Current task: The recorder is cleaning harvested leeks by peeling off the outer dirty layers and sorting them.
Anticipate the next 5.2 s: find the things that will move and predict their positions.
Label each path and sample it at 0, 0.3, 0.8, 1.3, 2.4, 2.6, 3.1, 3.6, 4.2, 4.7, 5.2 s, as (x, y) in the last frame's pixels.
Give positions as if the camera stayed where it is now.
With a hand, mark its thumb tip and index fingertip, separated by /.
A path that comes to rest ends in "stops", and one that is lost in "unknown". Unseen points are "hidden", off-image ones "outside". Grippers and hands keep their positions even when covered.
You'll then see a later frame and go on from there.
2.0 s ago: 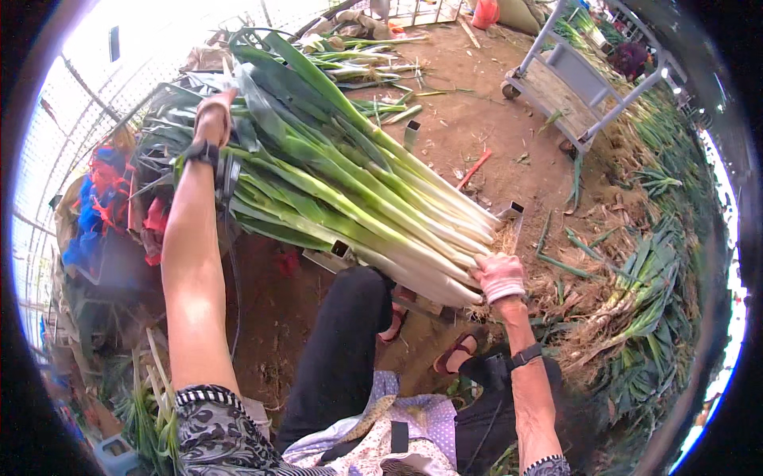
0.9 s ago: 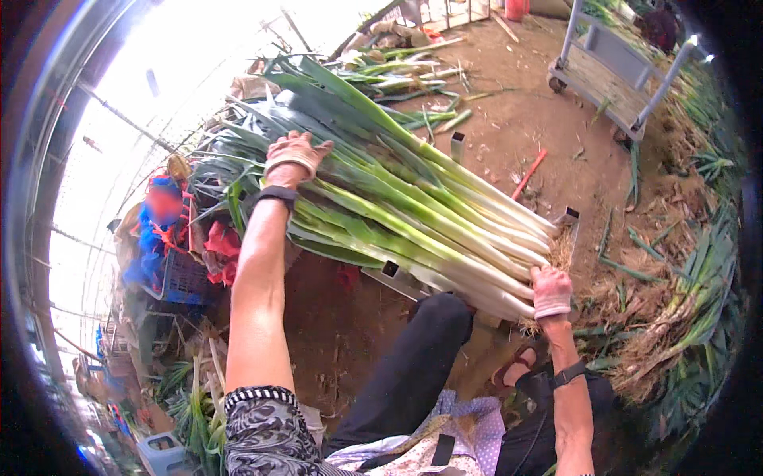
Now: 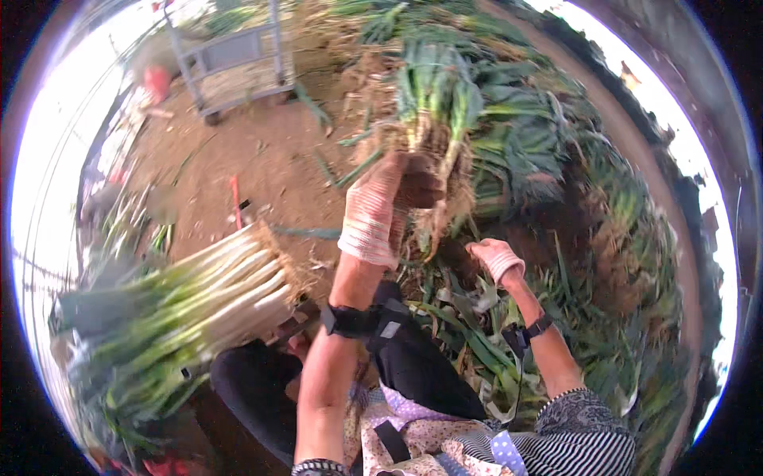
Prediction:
large leek with broad green leaves: (457, 131) (457, 131) (466, 135) (537, 158) (564, 236) (595, 248) (571, 251) (518, 230) (494, 237) (506, 243) (517, 246)
left hand: (391, 175)/(403, 171) (389, 189)/(401, 196) (357, 186)/(367, 193) (426, 186)/(429, 200) (466, 222)/(470, 235) (486, 216)/(497, 231) (484, 203)/(493, 216) (463, 204)/(456, 199) (454, 197)/(459, 204) (461, 205)/(462, 210) (444, 201)/(467, 214)
right hand: (461, 254)/(461, 254) (465, 248)/(465, 243) (408, 210)/(407, 220) (472, 287)/(477, 282) (494, 369)/(501, 356) (504, 410)/(514, 391) (495, 370)/(507, 347) (490, 238)/(503, 215) (495, 256)/(500, 245) (487, 238)/(498, 228) (476, 272)/(475, 258)

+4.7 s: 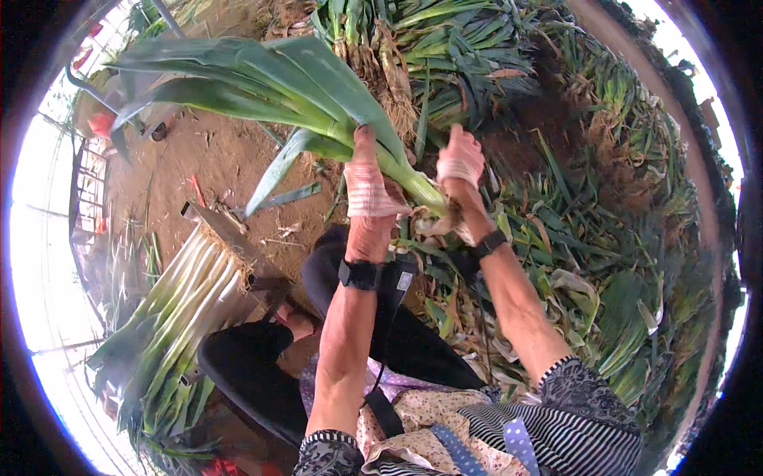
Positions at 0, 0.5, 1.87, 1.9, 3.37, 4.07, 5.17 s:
large leek with broad green leaves: (390, 162) (378, 164) (369, 174) (377, 174) (356, 152) (346, 151) (350, 163)
left hand: (362, 124)/(378, 128) (325, 128)/(376, 131) (289, 122)/(351, 136) (290, 121)/(350, 133) (304, 116)/(328, 123) (340, 125)/(350, 140) (321, 122)/(319, 132)
right hand: (446, 149)/(456, 135) (414, 198)/(413, 181) (502, 333)/(503, 327) (510, 338)/(510, 333) (503, 265)/(508, 236) (426, 128)/(440, 121) (491, 232)/(488, 229)

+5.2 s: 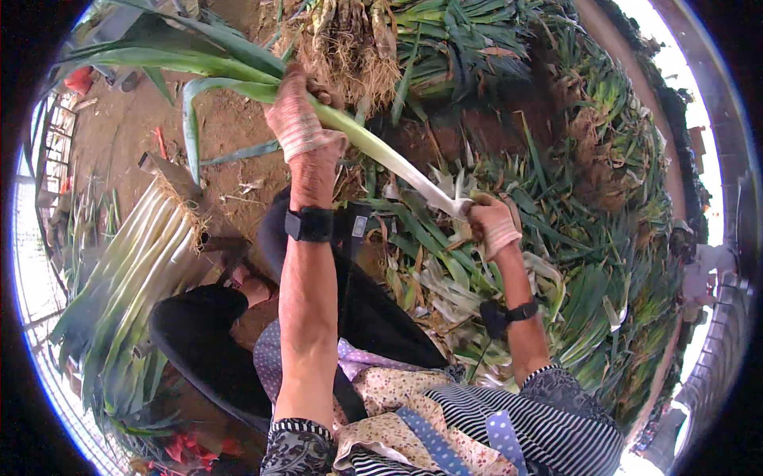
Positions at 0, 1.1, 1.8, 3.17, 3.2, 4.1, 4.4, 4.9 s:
large leek with broad green leaves: (327, 115) (319, 147) (340, 140) (283, 127) (283, 128) (311, 125) (310, 128) (231, 149)
left hand: (302, 65)/(297, 77) (217, 101)/(278, 76) (253, 87)/(325, 76) (232, 91)/(265, 84) (232, 93)/(267, 86) (265, 83)/(301, 76) (272, 89)/(318, 82) (175, 118)/(231, 50)
right hand: (468, 206)/(464, 203) (404, 216)/(396, 210) (391, 186)/(383, 182) (561, 229)/(570, 211) (546, 228)/(559, 207) (589, 246)/(602, 232) (497, 244)/(519, 208) (559, 293)/(562, 252)

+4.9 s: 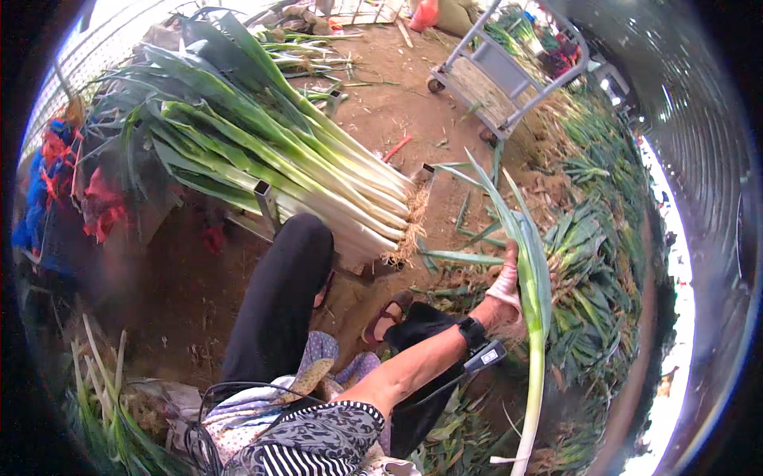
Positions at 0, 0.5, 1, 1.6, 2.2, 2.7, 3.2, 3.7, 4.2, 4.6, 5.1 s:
large leek with broad green leaves: (536, 324) (530, 117) (272, 148) (269, 147) (263, 146) (295, 161) (304, 161) (304, 161) (304, 161) hidden hidden
left hand: (510, 241)/(547, 265) outside (163, 78)/(163, 89) (189, 71)/(176, 83) (162, 43)/(122, 61) (297, 153)/(280, 149) (290, 157)/(282, 150) (298, 152)/(284, 148) (301, 139)/(287, 137) (430, 187)/(426, 189) (525, 328)/(521, 336)
right hand: outside/(512, 474) (513, 326)/(522, 307) (398, 232)/(401, 223) (392, 233)/(394, 227) (389, 235)/(391, 229) (392, 234)/(392, 228) (372, 217)/(375, 192) (468, 210)/(466, 203) (503, 446)/(510, 444) (497, 421)/(500, 422) (520, 325)/(520, 326)

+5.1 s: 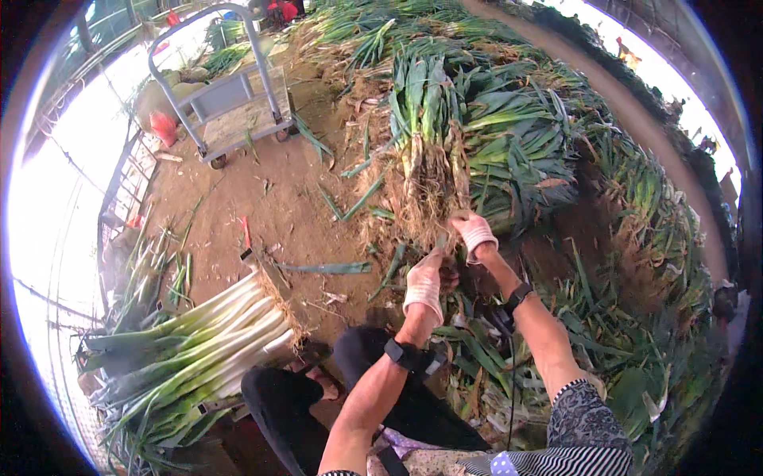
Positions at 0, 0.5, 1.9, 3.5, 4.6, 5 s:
thick leek with pale green neck: (416, 145) (418, 136) (521, 264) (467, 265) (443, 288) (412, 272)
left hand: (441, 246)/(452, 250) (380, 237)/(392, 245) (492, 270)/(498, 279) (421, 224)/(440, 232) (356, 219)/(400, 218) (337, 219)/(364, 216)
right hand: (456, 221)/(460, 217) (394, 195)/(411, 188) (587, 376)/(566, 381) (561, 384)/(563, 381) (545, 404)/(545, 399) (581, 421)/(588, 419)

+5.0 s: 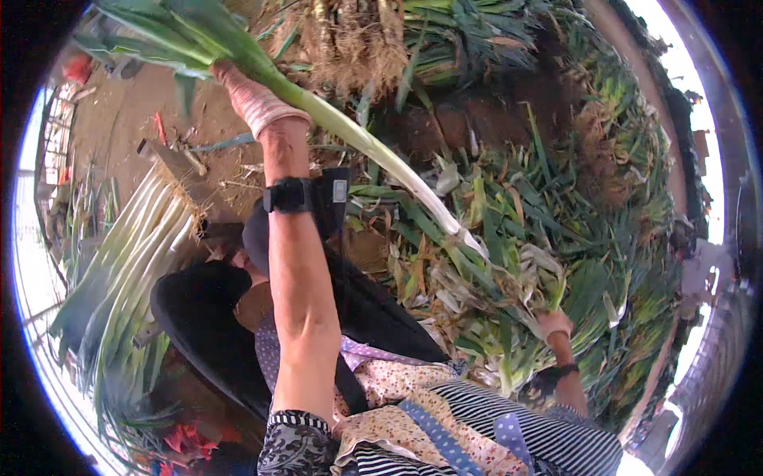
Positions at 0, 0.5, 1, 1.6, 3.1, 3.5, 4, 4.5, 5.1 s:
thick leek with pale green neck: (305, 101) (318, 114) (312, 118) (319, 110) (328, 111) (335, 114) (331, 119) (328, 120) (330, 129)
left hand: (216, 60)/(256, 53) (212, 87)/(270, 66) (209, 81)/(261, 67) (220, 76)/(292, 49) (222, 74)/(308, 50) (236, 82)/(317, 58) (233, 74)/(313, 68) (241, 78)/(325, 64) (232, 82)/(307, 67)
right hand: (538, 313)/(545, 311) (468, 265)/(481, 241) (520, 264)/(530, 246) (385, 182)/(385, 125) (498, 265)/(504, 250) (391, 119)/(406, 94) (399, 172)/(394, 152) (380, 151)/(377, 146) (410, 203)/(408, 180)

